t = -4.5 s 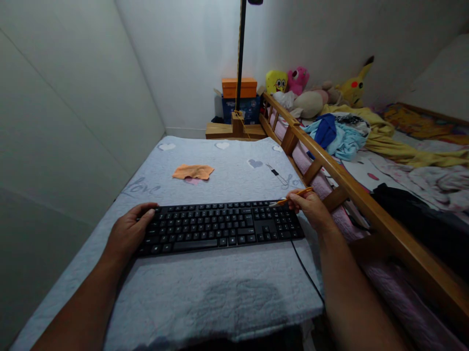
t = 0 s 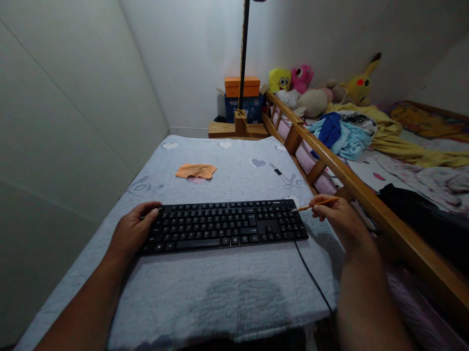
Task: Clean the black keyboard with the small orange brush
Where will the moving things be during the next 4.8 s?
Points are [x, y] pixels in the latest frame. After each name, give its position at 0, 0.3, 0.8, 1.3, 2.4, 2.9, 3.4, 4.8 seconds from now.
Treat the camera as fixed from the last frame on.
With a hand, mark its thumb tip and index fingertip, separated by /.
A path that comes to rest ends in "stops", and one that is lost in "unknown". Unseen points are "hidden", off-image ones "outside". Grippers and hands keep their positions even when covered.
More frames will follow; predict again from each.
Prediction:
small orange brush: [314, 205] [325, 203] [298, 209] [315, 208] [304, 217] [319, 219] [308, 226] [305, 217]
right hand: [313, 208]/[309, 208] [318, 203]/[316, 205] [292, 206]/[294, 212] [308, 204]/[308, 212] [299, 212]/[298, 222] [313, 214]/[312, 222] [302, 222]/[301, 231] [303, 219]/[296, 216]

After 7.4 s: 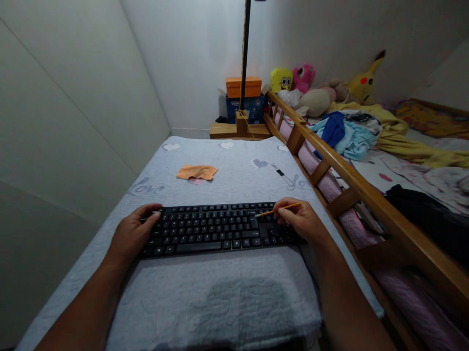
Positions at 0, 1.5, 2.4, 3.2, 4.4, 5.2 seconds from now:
small orange brush: [277, 211] [288, 216] [290, 208] [294, 214] [302, 211] [288, 209]
right hand: [277, 211]/[273, 213] [286, 212]/[283, 217] [288, 206]/[283, 211] [292, 208]/[289, 216] [300, 205]/[296, 213] [286, 205]/[282, 211]

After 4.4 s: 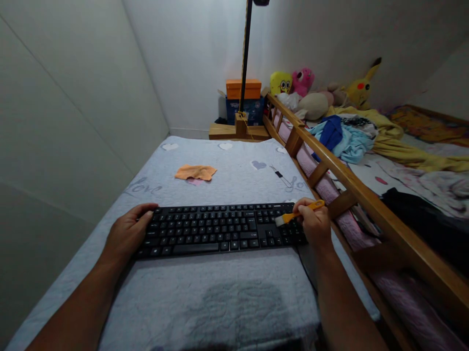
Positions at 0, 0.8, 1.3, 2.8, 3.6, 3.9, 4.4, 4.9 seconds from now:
small orange brush: [300, 213] [286, 210] [289, 217] [285, 208] [279, 209] [282, 216] [276, 206] [276, 208]
right hand: [298, 206]/[294, 214] [285, 206]/[280, 212] [288, 211]/[285, 220] [285, 204]/[280, 210] [277, 206]/[272, 212] [280, 209]/[277, 220] [273, 203]/[271, 205] [275, 207]/[272, 210]

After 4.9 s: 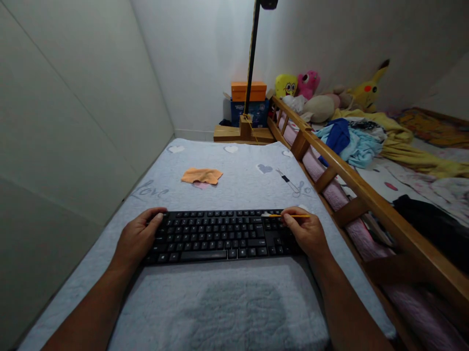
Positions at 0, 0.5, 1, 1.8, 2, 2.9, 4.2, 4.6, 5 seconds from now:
small orange brush: [285, 215] [279, 217] [282, 216] [302, 216] [286, 218] [272, 221] [295, 201] [268, 198] [282, 198]
right hand: [284, 214]/[280, 217] [278, 217]/[274, 221] [281, 215]/[277, 219] [298, 213]/[295, 219] [285, 217]/[282, 222] [272, 221]/[268, 225] [290, 198]/[289, 203] [264, 194]/[266, 199] [279, 196]/[279, 201]

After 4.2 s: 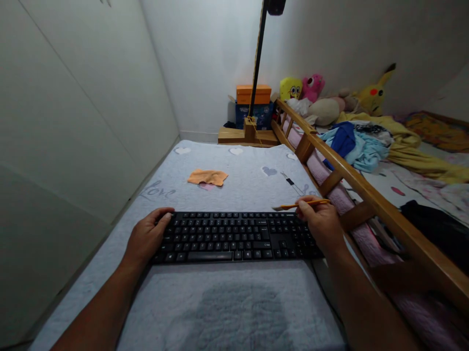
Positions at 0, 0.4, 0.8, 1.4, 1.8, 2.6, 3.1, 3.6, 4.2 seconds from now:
small orange brush: [300, 205] [274, 201] [288, 201] [298, 201] [290, 202] [304, 204] [309, 210] [304, 211] [302, 223]
right hand: [296, 201]/[295, 206] [270, 197]/[271, 201] [285, 199]/[284, 203] [294, 199]/[295, 204] [287, 198]/[288, 201] [303, 207]/[299, 206] [308, 212]/[304, 211] [303, 212]/[298, 212] [302, 224]/[299, 228]

